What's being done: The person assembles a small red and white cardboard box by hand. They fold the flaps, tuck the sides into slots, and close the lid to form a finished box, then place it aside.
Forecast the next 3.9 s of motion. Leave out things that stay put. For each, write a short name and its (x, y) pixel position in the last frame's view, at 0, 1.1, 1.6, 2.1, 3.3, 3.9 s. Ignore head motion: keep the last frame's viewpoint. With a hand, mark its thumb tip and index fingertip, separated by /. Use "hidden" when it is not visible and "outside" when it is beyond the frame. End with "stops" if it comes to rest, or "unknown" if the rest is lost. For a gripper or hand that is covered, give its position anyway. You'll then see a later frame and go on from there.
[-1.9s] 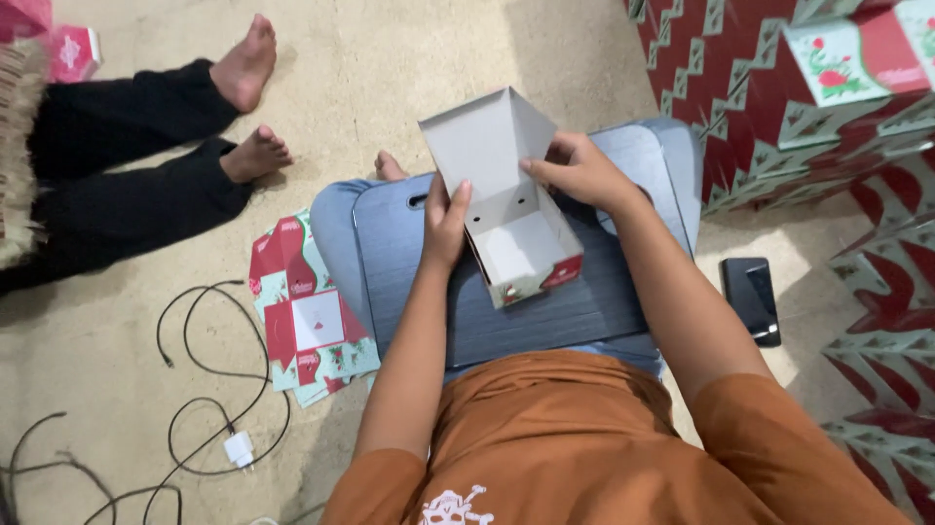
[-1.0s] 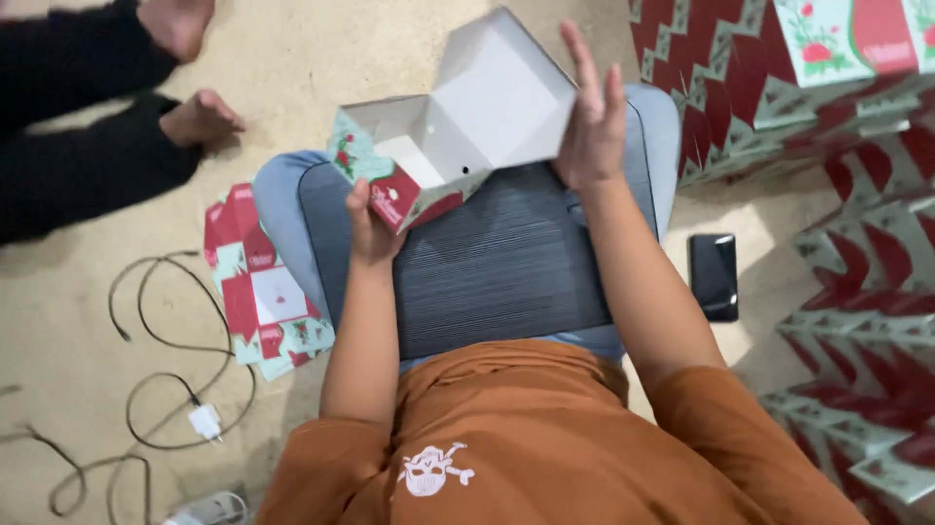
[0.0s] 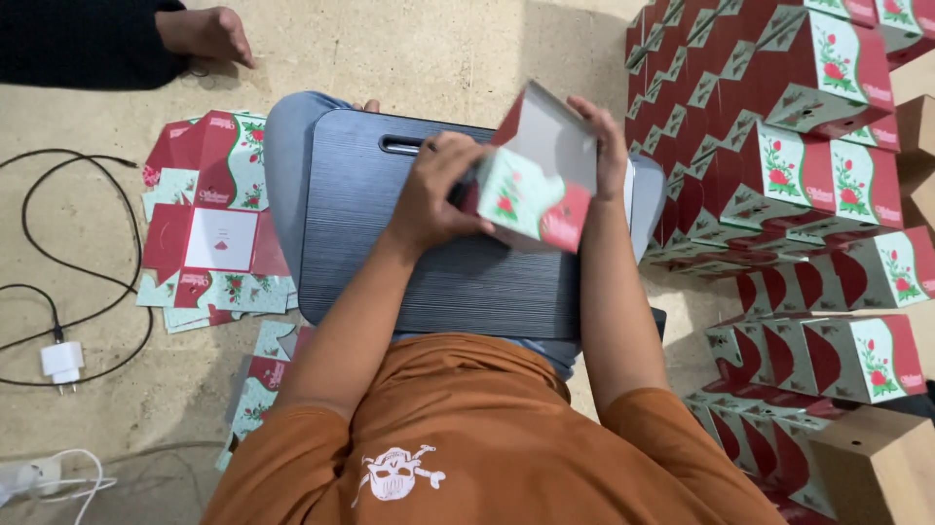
red and white floral cardboard box: (536, 178) (505, 158) (513, 154) (514, 149) (509, 138) (520, 132)
left hand: (499, 244)/(493, 152) (502, 265)/(517, 173) (480, 225)/(523, 200) (460, 224)/(503, 203) (461, 181)/(512, 167) (477, 188)/(520, 159)
right hand: (603, 115)/(572, 98) (529, 152)/(541, 130) (547, 148)/(559, 129) (551, 146)/(568, 129) (526, 155)/(598, 122) (553, 159)/(599, 134)

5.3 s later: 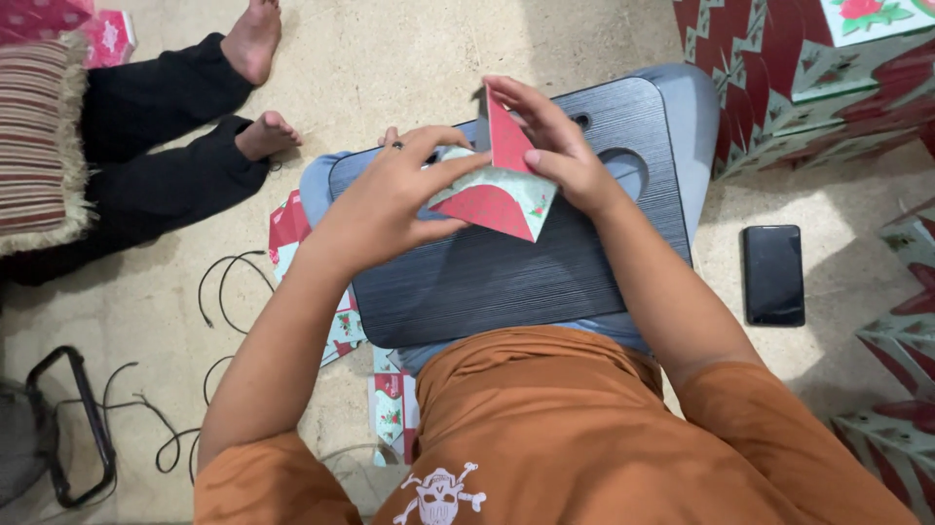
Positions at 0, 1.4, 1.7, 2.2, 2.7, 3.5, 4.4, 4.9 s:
red and white floral cardboard box: (497, 182) (498, 182) (490, 180) (508, 178) (507, 192) (469, 148) (457, 151) (464, 146)
left hand: (462, 223)/(488, 161) (504, 261)/(468, 120) (496, 252)/(473, 127) (520, 250)/(504, 121) (495, 196)/(455, 123) (482, 178)/(392, 101) (497, 202)/(436, 144) (514, 215)/(444, 135)
right hand: (523, 154)/(498, 83) (520, 143)/(545, 156) (514, 150)/(544, 161) (519, 142)/(540, 122) (550, 146)/(560, 101) (520, 129)/(501, 89) (508, 128)/(488, 123) (504, 131)/(496, 114)

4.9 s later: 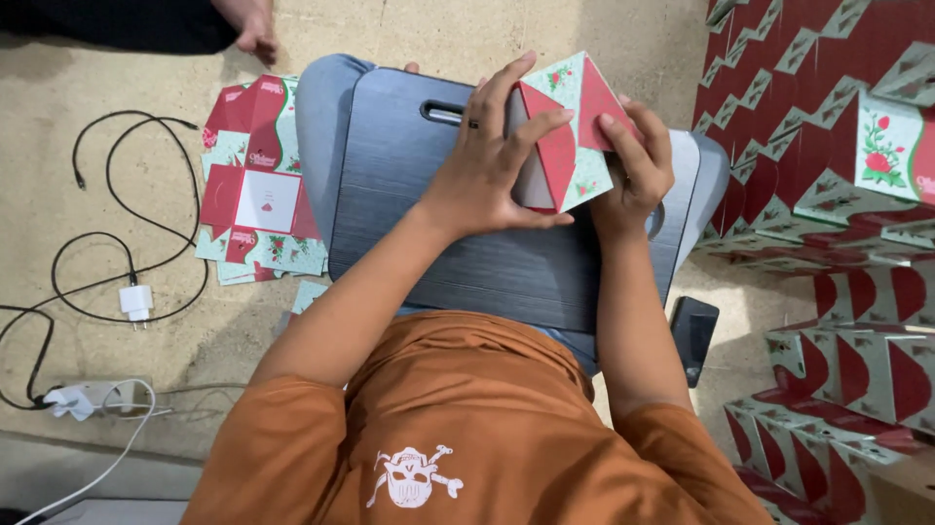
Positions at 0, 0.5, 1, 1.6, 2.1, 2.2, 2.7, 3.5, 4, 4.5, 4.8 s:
red and white floral cardboard box: (565, 134) (542, 153) (535, 163) (550, 154) (573, 154) (569, 155) (559, 161) (540, 114) (550, 116) (561, 116) (560, 118)
left hand: (579, 221)/(567, 115) (483, 206)/(517, 134) (497, 140)/(525, 126) (523, 181)/(545, 117) (550, 204)/(561, 123) (556, 198)/(561, 119) (549, 205)/(567, 102) (559, 125)/(512, 46) (558, 129)/(521, 43) (570, 134)/(535, 49) (559, 125)/(531, 58)
right hand: (603, 138)/(608, 119) (608, 147)/(576, 138) (602, 146)/(577, 135) (575, 144)/(571, 126) (600, 138)/(602, 105) (598, 135)/(597, 111) (601, 159)/(594, 126) (590, 129)/(588, 93) (593, 134)/(598, 84) (612, 170)/(605, 76) (598, 191)/(605, 60)

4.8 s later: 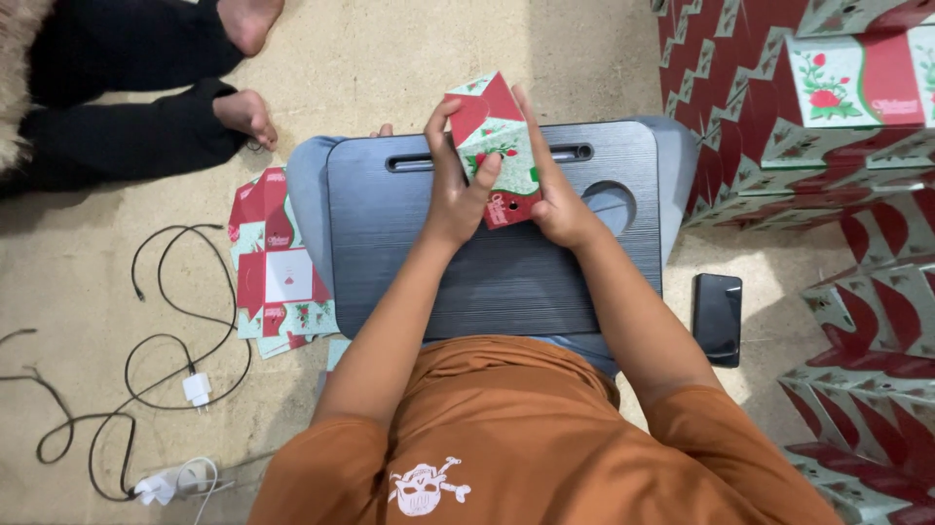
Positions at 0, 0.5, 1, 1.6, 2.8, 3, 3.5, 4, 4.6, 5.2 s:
red and white floral cardboard box: (494, 150) (443, 148) (456, 147) (483, 167) (519, 216) (515, 216) (514, 204) (572, 115) (506, 148) (490, 148)
left hand: (497, 156)/(459, 106) (379, 150)/(372, 133) (469, 186)/(388, 145) (461, 189)/(436, 208) (474, 185)/(481, 182) (471, 181)/(480, 174) (460, 181)/(460, 136) (547, 223)/(528, 158) (504, 177)/(444, 130) (519, 189)/(451, 153)
right hand: (536, 206)/(520, 91) (501, 187)/(470, 157) (508, 148)/(511, 122) (514, 170)/(540, 106) (582, 227)/(608, 175) (542, 287)/(564, 195) (543, 264)/(537, 220) (611, 142)/(615, 72) (552, 156)/(544, 114) (521, 178)/(552, 129)

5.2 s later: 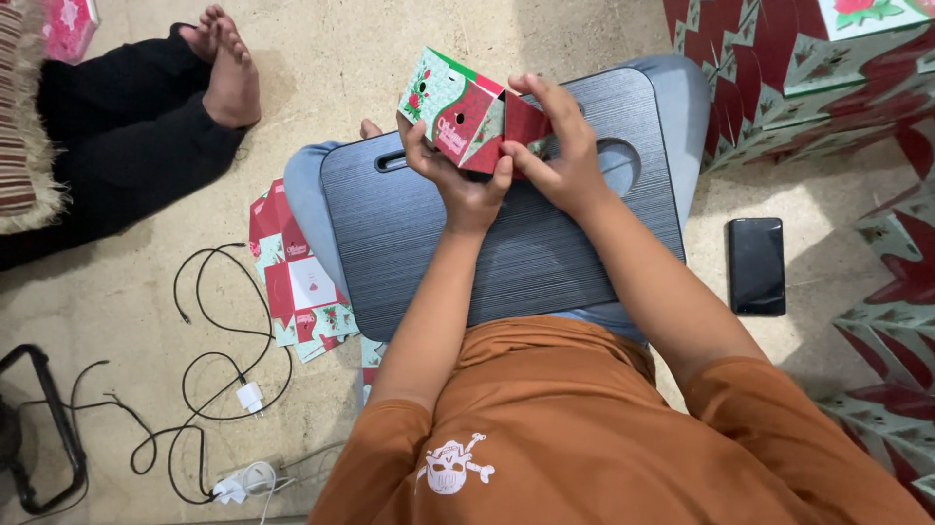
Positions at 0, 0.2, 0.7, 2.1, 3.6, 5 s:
red and white floral cardboard box: (465, 114) (474, 111) (486, 114) (495, 128) (481, 105) (448, 130)
left hand: (505, 154)/(423, 127) (519, 161)/(436, 131) (531, 170)/(446, 132) (470, 137)/(435, 73) (530, 171)/(493, 104) (420, 148)/(388, 128)
right hand: (505, 141)/(529, 79) (519, 131)/(542, 79) (535, 130)/(551, 78) (543, 115)/(521, 87) (544, 111)/(542, 97) (490, 177)/(468, 130)

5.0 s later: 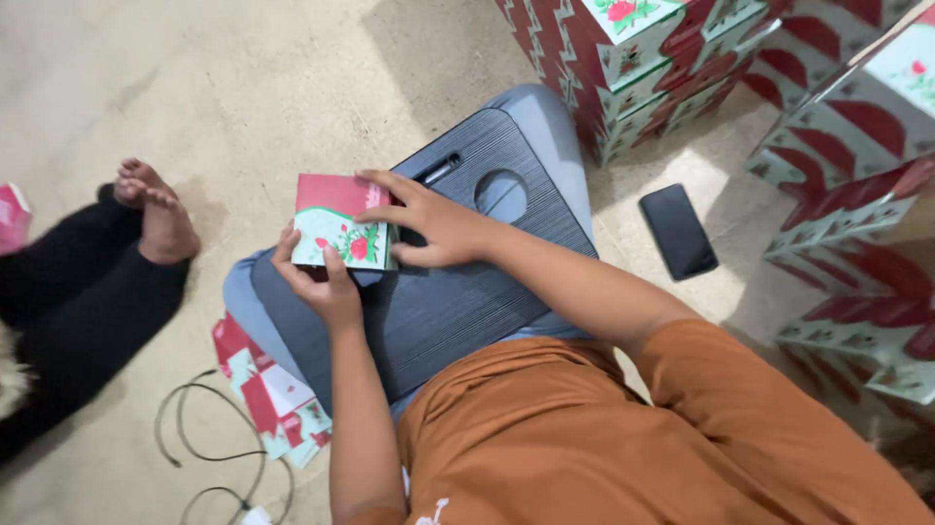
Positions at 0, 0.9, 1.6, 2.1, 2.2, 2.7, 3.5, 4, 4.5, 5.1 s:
red and white floral cardboard box: (343, 223) (346, 234) (407, 167) (407, 338) (407, 338) (425, 335) (375, 252) (339, 240) outside outside
left hand: (326, 246)/(295, 237) (329, 247)/(305, 240) (307, 240)/(337, 214) (284, 247)/(319, 225) (288, 249)/(321, 229) (297, 250)/(324, 235) (326, 268)/(319, 223) (348, 264)/(315, 256) (323, 262)/(344, 252) (328, 259)/(348, 253)
right hand: (392, 251)/(355, 220) (397, 285)/(362, 208) (455, 236)/(445, 133) (392, 297)/(340, 236) (385, 330)/(354, 268) (401, 330)/(401, 300) (374, 209)/(368, 184) (386, 293)/(380, 186) outside outside

